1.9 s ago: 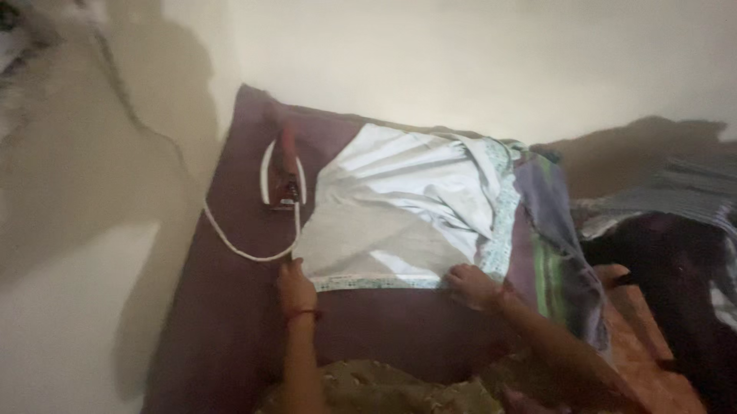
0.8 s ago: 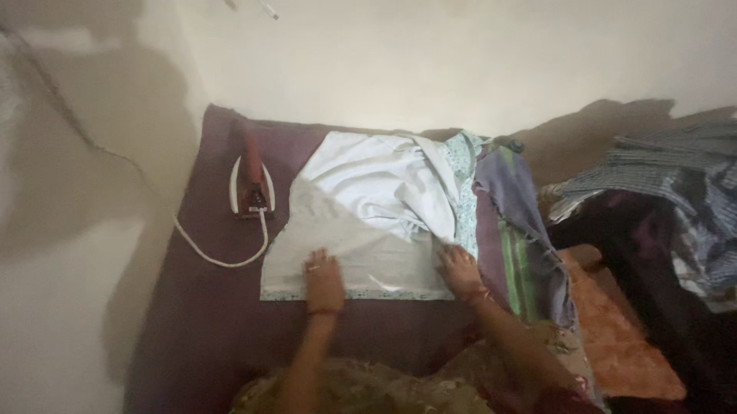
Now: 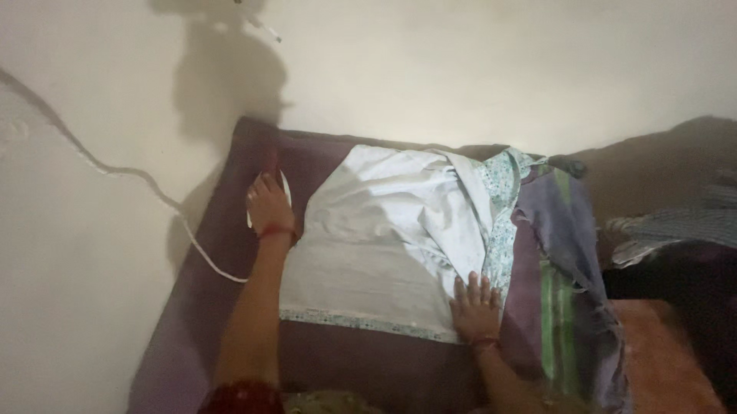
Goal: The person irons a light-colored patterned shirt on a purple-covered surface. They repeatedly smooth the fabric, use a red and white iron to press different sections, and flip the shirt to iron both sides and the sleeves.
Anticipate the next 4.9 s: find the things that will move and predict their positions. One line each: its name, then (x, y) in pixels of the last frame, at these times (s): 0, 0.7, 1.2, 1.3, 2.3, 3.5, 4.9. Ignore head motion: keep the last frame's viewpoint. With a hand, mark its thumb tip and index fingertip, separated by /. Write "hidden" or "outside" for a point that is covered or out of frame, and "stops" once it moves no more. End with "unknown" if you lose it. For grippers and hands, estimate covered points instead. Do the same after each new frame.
red and white iron: (269, 193) (296, 246) (305, 259) (310, 247) (317, 256) (350, 259) (382, 269)
left hand: (278, 189)/(263, 176) (286, 237)/(279, 231) (317, 241)/(302, 239) (311, 234)/(302, 236) (313, 238)/(311, 244) (346, 242)/(338, 248) (382, 251)/(378, 254)

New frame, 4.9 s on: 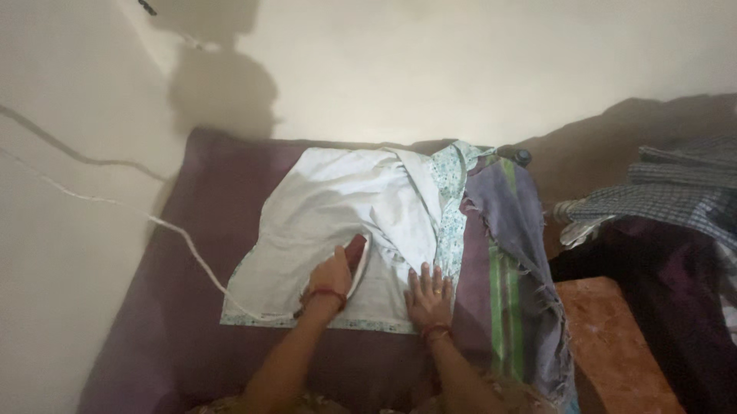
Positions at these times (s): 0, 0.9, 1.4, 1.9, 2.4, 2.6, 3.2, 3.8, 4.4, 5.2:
red and white iron: (342, 271) (366, 287) (387, 293) (390, 288) (280, 314) (297, 292) (298, 289) (255, 282) (260, 267) (280, 262)
left hand: (342, 254)/(339, 257) (370, 272)/(366, 272) (393, 280)/(389, 279) (404, 284)/(400, 281) (310, 317)/(308, 309) (322, 288)/(318, 282) (319, 288)/(307, 285) (251, 269)/(248, 266) (263, 250)/(260, 251) (271, 239)/(270, 245)
right hand: (409, 290)/(415, 268) (426, 290)/(431, 272) (445, 283)/(452, 267) (451, 281)/(450, 265) (447, 280)/(448, 266) (448, 282)/(449, 265) (449, 284)/(449, 273) (449, 280)/(452, 269) (446, 280)/(451, 269) (443, 279)/(448, 264)

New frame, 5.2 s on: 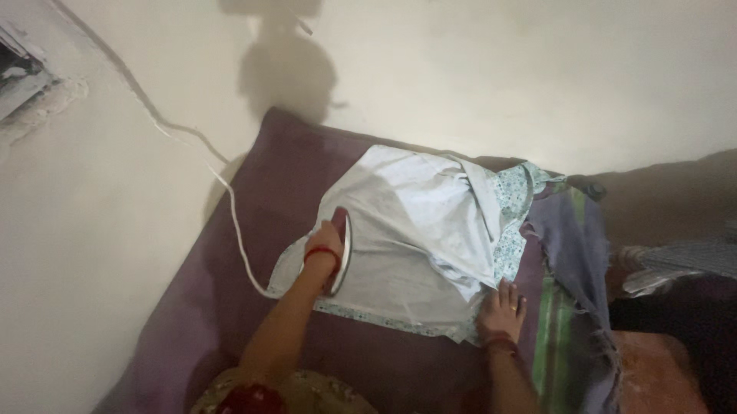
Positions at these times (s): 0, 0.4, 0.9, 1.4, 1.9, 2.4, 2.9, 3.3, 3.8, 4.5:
red and white iron: (334, 250) (340, 253) (354, 262) (372, 305) (359, 310) (350, 309) (355, 309) (337, 277) (342, 297) (323, 279)
left hand: (329, 226)/(325, 231) (335, 227)/(333, 234) (354, 243)/(343, 238) (246, 287)/(246, 280) (280, 276)/(281, 271) (317, 235)/(315, 236) (325, 225)/(316, 218) (291, 270)/(289, 264) (278, 294)/(270, 300) (271, 296)/(271, 300)
right hand: (487, 298)/(494, 284) (484, 295)/(491, 282) (484, 293)/(492, 278) (483, 295)/(483, 281) (360, 286)/(373, 278) (355, 286)/(365, 281) (357, 294)/(367, 276) (335, 253)/(343, 235) (336, 276)/(344, 255) (311, 255)/(318, 238)

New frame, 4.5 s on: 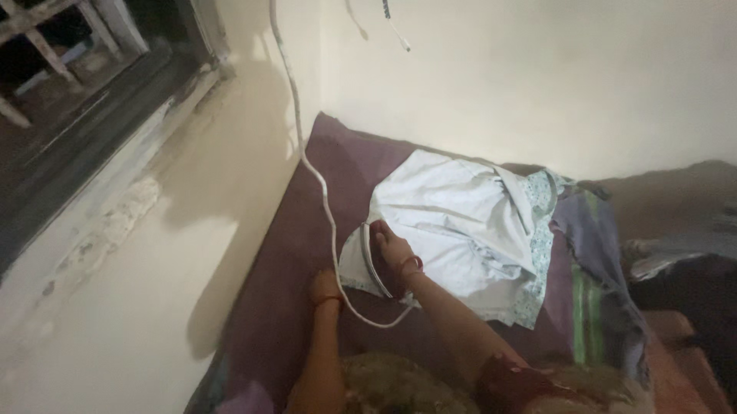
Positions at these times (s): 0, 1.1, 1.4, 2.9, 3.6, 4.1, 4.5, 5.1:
red and white iron: (385, 259) (383, 291) (411, 303) (361, 176) stops
light patterned shirt: (454, 239) (454, 239) (454, 239) (458, 238) (479, 241) (496, 325) (487, 309) (456, 304)
left hand: (337, 274)/(334, 278) (332, 265)/(332, 267) (326, 269)/(328, 266) (360, 266)/(349, 264) (387, 278)/(382, 267) (351, 334)/(334, 322) (433, 268)/(412, 259) (406, 265)/(387, 252)
right hand: (378, 236)/(381, 221) (382, 274)/(382, 255) (409, 281)/(408, 266) (544, 312)/(548, 297) (562, 288)/(563, 282) (648, 376)/(637, 374) (568, 309)/(567, 298) (535, 319)/(529, 310)

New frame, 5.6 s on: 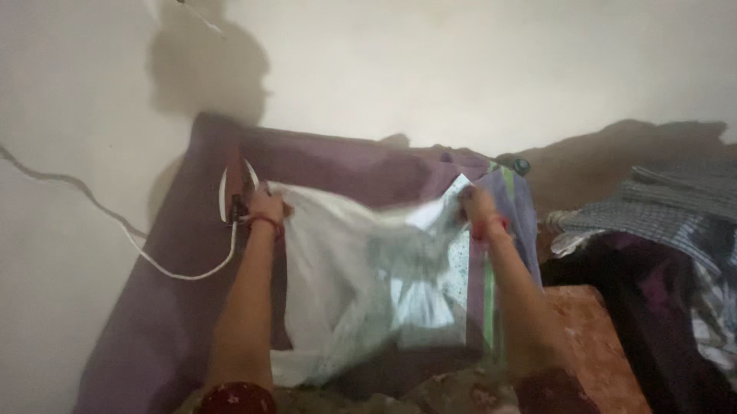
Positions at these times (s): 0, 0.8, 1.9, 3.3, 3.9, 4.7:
light patterned shirt: (368, 270) (354, 221) (379, 235) (645, 317) (517, 111) (389, 243)
left hand: (278, 199)/(269, 185) (380, 248)/(374, 245) (368, 298)/(368, 292) (440, 264)/(446, 237) (288, 49)/(296, 31) (281, 306)/(285, 298)
right hand: (459, 196)/(460, 197) (453, 266)/(445, 252) (380, 319)/(378, 279) outside outside (496, 293)/(474, 281)

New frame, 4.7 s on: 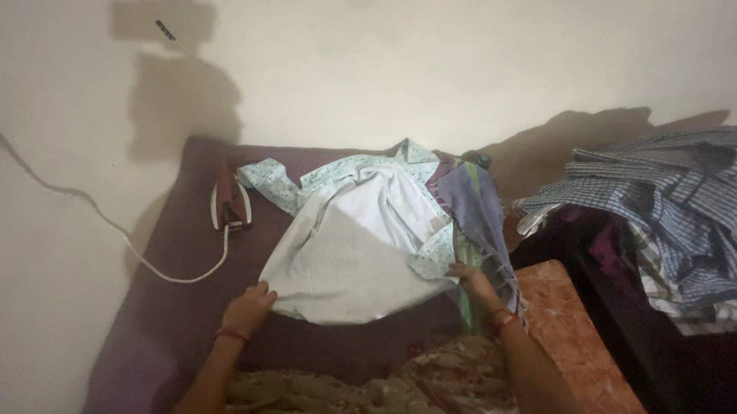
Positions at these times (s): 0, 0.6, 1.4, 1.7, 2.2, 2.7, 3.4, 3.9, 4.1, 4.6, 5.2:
red and white iron: (230, 200) (230, 200) (230, 200) (230, 200) (230, 200) (230, 200) (230, 200) (230, 200) (230, 200) (230, 200) (125, 201)
light patterned shirt: (359, 239) (363, 257) (360, 249) (347, 239) (340, 240) (351, 242) stops
left hand: (265, 305)/(269, 297) (302, 305)/(301, 289) (307, 207)/(290, 201) (290, 197)/(286, 192) (322, 197)/(322, 195) (320, 206)/(314, 191) (324, 233)/(314, 216) (326, 283)/(313, 263) (318, 304)/(312, 280) (263, 302)/(272, 294) (236, 291)/(241, 287)
right hand: (461, 277)/(441, 268) (430, 278)/(413, 265) (397, 206)/(395, 197) (365, 195)/(361, 188) (351, 195)/(349, 190) (336, 203)/(335, 186) (348, 228)/(346, 211) (385, 268)/(392, 243) (399, 306)/(385, 274) (391, 290)/(400, 286) (215, 190)/(225, 179)

